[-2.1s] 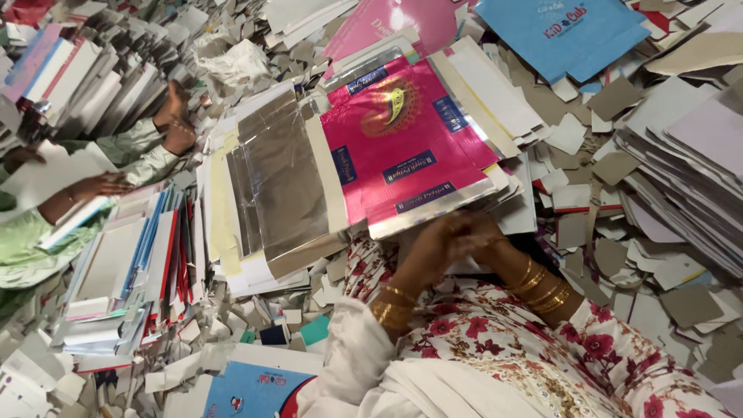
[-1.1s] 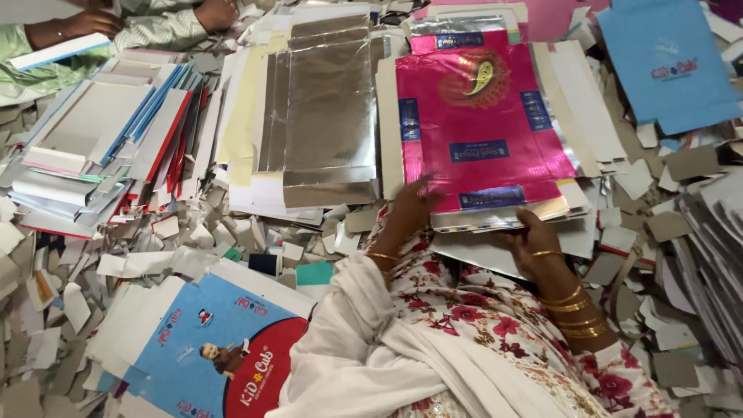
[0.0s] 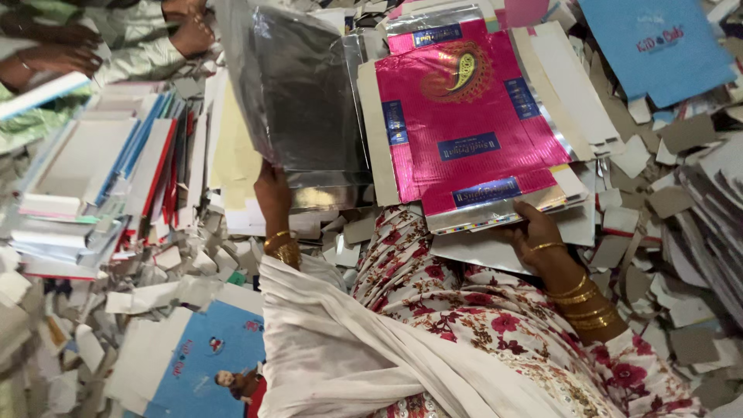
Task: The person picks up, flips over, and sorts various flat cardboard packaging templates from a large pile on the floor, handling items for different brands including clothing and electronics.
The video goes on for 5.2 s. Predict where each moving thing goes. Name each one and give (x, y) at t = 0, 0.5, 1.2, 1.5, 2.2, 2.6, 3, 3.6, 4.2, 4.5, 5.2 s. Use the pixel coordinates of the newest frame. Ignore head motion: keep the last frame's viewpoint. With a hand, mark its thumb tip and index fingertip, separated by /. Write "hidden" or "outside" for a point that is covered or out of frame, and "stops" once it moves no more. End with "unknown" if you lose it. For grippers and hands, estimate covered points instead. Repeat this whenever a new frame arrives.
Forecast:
stack of flat cartons with magenta foil sheet: (467, 118) (487, 125) (529, 132) (509, 134) (508, 130) (510, 127) (508, 127) (501, 134) (496, 127) stops
silver foil carton blank: (296, 99) (309, 30) (468, 123) (459, 124) (469, 120) (474, 116) (477, 117) (475, 131) (475, 124) stops
pale yellow Raymond carton blank: (238, 145) (238, 145) (238, 145) (238, 145) (238, 145) (238, 145) (238, 145) (238, 145) (238, 145) (238, 145) (293, 115)
left hand: (279, 164)/(269, 148) (269, 120)/(273, 123) (424, 197)/(415, 190) (428, 198)/(412, 198) (490, 243)/(493, 206) (483, 218)/(490, 206) (486, 227)/(494, 211) (341, 194)/(330, 186) (320, 209)/(289, 207) (298, 213)/(271, 226) (299, 196)/(268, 187)
right hand: (519, 202)/(509, 205) (512, 206)/(499, 209) (512, 205)/(498, 204) (510, 212)/(492, 211) (508, 235)/(489, 227) (517, 209)/(504, 211) (514, 202)/(500, 207) (512, 212)/(503, 213) (520, 211)/(509, 214) stops

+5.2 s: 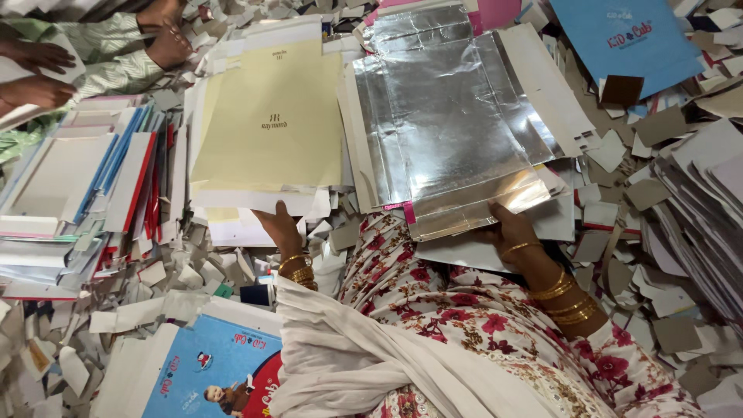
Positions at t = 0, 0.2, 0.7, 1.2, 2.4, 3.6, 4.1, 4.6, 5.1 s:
stack of flat cartons with magenta foil sheet: (467, 122) (466, 123) (468, 123) (474, 125) (484, 134) (475, 123) (458, 127) (449, 130) (447, 133)
silver foil carton blank: (447, 118) (446, 119) (447, 122) (453, 121) (521, 188) hidden hidden hidden hidden
pale yellow Raymond carton blank: (272, 122) (271, 129) (275, 139) (243, 132) (429, 113) (436, 110) (434, 109) (428, 109) (428, 115)
left hand: (281, 201)/(250, 194) (267, 206)/(246, 202) (285, 224)/(279, 220) (248, 222)/(211, 213) (479, 203)/(494, 217) (450, 218)/(464, 195) (457, 237)/(465, 219) (469, 274)/(472, 271) (459, 262)/(465, 265)
right hand: (493, 200)/(482, 207) (492, 200)/(483, 206) (492, 198)/(482, 202) (496, 199)/(485, 203) (479, 213)/(474, 219) (490, 203)/(475, 197) (473, 199)/(466, 197) (474, 202)/(466, 202) (478, 205)/(478, 201)

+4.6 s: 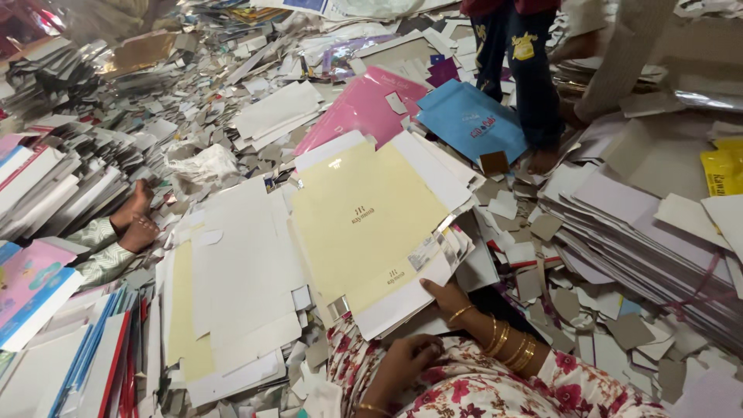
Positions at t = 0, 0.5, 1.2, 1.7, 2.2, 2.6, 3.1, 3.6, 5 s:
stack of flat cartons with magenta foil sheet: (383, 229) (384, 232) (384, 233) (382, 233) (382, 235) (372, 240) (379, 241) stops
left hand: (433, 349)/(437, 345) (424, 341)/(433, 342) (425, 339)/(433, 342) (408, 320)/(419, 323) (401, 304)/(420, 300) (397, 310)/(413, 312) (402, 312)/(417, 316) (402, 313)/(422, 325) (399, 312)/(417, 318)
right hand: (424, 282)/(419, 284) (429, 283)/(431, 280) (430, 277)/(431, 269) (427, 274)/(422, 274) (431, 290)/(427, 303) (502, 206)/(498, 210) (625, 81)/(577, 85) (598, 51)/(568, 71) (619, 287)/(610, 283)

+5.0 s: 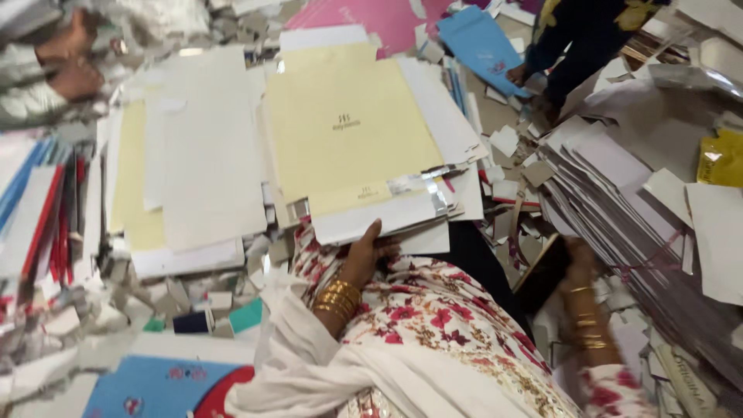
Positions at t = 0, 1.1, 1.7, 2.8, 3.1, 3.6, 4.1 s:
pale yellow Raymond carton blank: (346, 124) (347, 136) (353, 135) stops
smartphone: (543, 274) (575, 215) (576, 209) (581, 180) (579, 180) (574, 179) (573, 176)
right hand: (585, 235)/(578, 231) (602, 215)/(567, 196) (606, 210)/(566, 190) (565, 216)/(578, 183) (554, 224)/(577, 181) (546, 223)/(568, 186) (615, 195)/(573, 176)

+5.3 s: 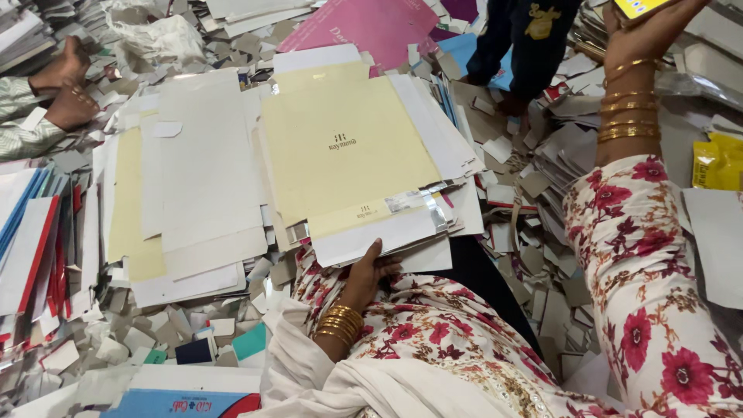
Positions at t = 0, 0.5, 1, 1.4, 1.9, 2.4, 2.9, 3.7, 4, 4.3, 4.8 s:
stack of flat cartons with magenta foil sheet: (366, 157) (363, 157) (363, 156) (360, 156) (344, 175) (315, 191) (312, 173) (235, 236) (270, 267) (284, 264) (275, 255)
pale yellow Raymond carton blank: (342, 143) (341, 143) (341, 142) (336, 142) (324, 153) (295, 172) (299, 142) (194, 224) (248, 244) (260, 246) (257, 242)
left hand: (378, 241)/(390, 246) (379, 241)/(392, 247) (372, 241)/(387, 245) (371, 237)/(384, 237) (316, 254)/(319, 255) (274, 275)/(282, 265) (288, 246)/(277, 237) (202, 270)/(184, 252) (238, 347)/(216, 330) (258, 366)/(247, 356) (267, 367)/(251, 358)

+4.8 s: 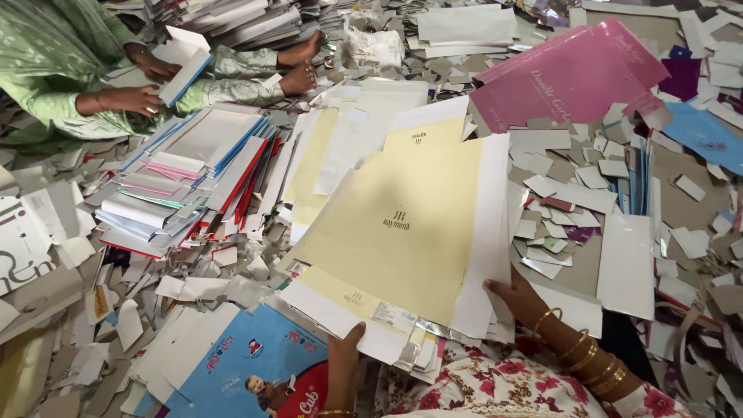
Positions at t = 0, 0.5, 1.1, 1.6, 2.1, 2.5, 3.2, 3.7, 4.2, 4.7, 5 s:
stack of flat cartons with magenta foil sheet: (406, 238) (403, 229) (405, 241) (231, 137) (177, 206) (186, 185) (189, 168) (188, 166) (148, 140) hidden hidden
pale yellow Raymond carton blank: (397, 221) (390, 211) (392, 220) (205, 108) (157, 199) (169, 179) (178, 162) (179, 163) (134, 121) hidden hidden
left hand: (363, 324)/(350, 312) (365, 327)/(355, 317) (370, 330)/(361, 318) (228, 267)/(230, 259) (202, 241)/(195, 239) (215, 230)/(200, 231) (226, 226)/(198, 223) (228, 228)/(199, 227) (226, 226)/(218, 229) (360, 233)/(336, 224) (355, 227)/(337, 231)
right hand: (488, 282)/(491, 263) (484, 282)/(489, 263) (489, 284)/(492, 270) (356, 152)/(365, 141) (396, 145)/(383, 137) (514, 208)/(525, 193) (520, 216)/(530, 206) (519, 220)/(529, 211) (520, 219)/(531, 211) (525, 217)/(534, 207) (476, 217)/(478, 199)

